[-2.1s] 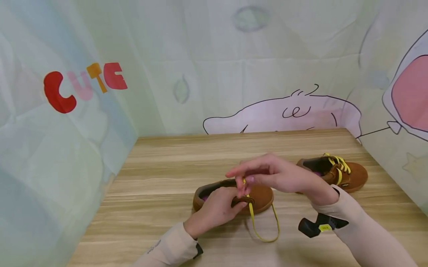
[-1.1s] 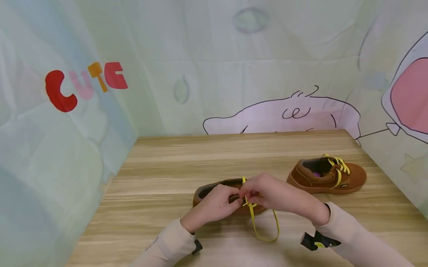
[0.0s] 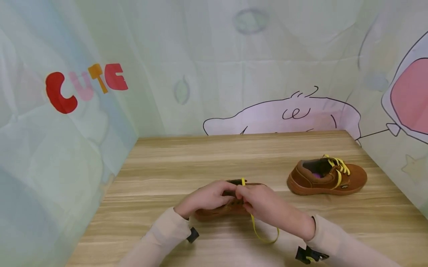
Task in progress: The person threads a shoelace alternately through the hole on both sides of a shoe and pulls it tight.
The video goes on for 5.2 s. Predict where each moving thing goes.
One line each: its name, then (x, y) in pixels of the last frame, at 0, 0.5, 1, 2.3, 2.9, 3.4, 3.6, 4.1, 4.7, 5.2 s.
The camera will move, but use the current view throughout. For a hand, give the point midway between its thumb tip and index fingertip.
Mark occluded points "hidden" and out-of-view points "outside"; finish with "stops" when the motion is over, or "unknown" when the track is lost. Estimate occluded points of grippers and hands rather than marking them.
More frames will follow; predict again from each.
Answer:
yellow shoelace: (253, 220) (252, 215) (249, 201) (248, 198) (247, 197) (246, 195) stops
left hand: (229, 197) (227, 196) (209, 184) (203, 182) (197, 180) (191, 179) (189, 177) (182, 173) (174, 170) (175, 173)
right hand: (235, 200) (233, 201) (234, 195) (238, 186) (240, 197) (239, 187) (238, 188) (237, 189) (237, 191) (241, 192)

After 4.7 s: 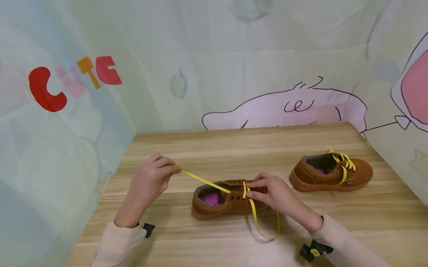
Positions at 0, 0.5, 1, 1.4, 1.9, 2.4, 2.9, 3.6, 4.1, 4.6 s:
left hand: (171, 169) (172, 173) (175, 169) (178, 168) (167, 160) (182, 174) (192, 178) stops
right hand: (237, 189) (242, 191) (243, 191) (242, 184) (240, 187) (238, 182) (236, 182) (236, 180) (238, 174) (239, 173)

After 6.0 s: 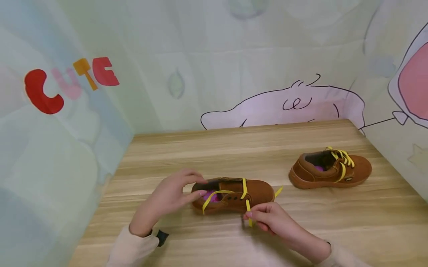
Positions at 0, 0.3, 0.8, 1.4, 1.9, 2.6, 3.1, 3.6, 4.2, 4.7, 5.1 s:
yellow shoelace: (245, 193) (250, 203) (263, 202) (261, 189) (258, 168) (262, 199) (261, 201) (259, 202) stops
left hand: (202, 189) (230, 184) (231, 185) (231, 188) (228, 183) (228, 184) (229, 185) (228, 184) (230, 190) (233, 186) (229, 187)
right hand: (237, 216) (251, 222) (299, 218) (287, 154) (273, 80) (234, 151) (239, 179) stops

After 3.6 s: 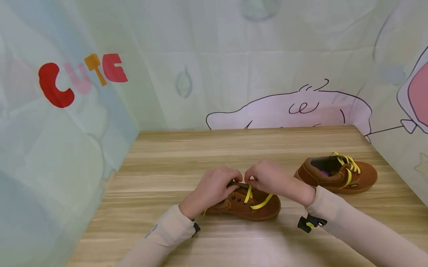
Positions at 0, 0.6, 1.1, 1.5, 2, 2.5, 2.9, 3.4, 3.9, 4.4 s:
yellow shoelace: (262, 203) (261, 206) (261, 205) (261, 206) (250, 195) (249, 195) (250, 194) (250, 196) stops
left hand: (232, 184) (234, 190) (237, 187) (232, 187) (217, 183) (182, 175) (161, 168) (153, 163) (151, 163) (146, 169)
right hand: (239, 182) (240, 182) (239, 183) (239, 180) (242, 181) (240, 181) (239, 178) (244, 191) (244, 191) (244, 195)

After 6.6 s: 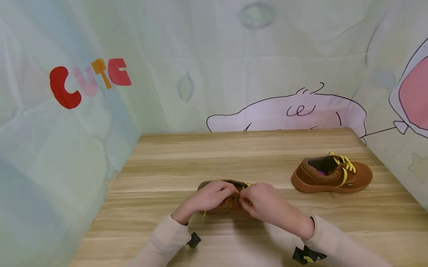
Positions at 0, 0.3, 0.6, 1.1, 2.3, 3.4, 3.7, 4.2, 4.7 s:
yellow shoelace: (248, 185) (248, 185) (236, 194) (215, 186) (246, 194) (242, 190) (243, 192) (244, 194) (235, 188)
left hand: (229, 192) (227, 195) (222, 192) (182, 174) (198, 181) (218, 158) (229, 191) (227, 186) (207, 155)

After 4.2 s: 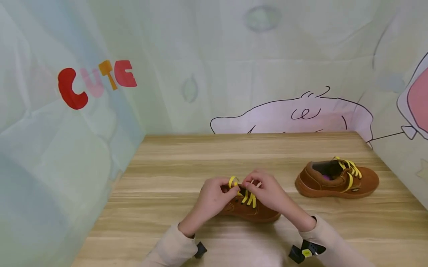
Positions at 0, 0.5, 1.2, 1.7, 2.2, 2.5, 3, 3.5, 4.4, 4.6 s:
yellow shoelace: (247, 197) (238, 191) (246, 194) stops
left hand: (230, 188) (211, 157) (220, 187) (230, 182) (234, 183) (234, 185) (232, 187) (230, 185) (222, 188) (204, 183)
right hand: (233, 183) (230, 193) (235, 183) (240, 166) (240, 171) (237, 172) (238, 181) (234, 184) (235, 179) (241, 189)

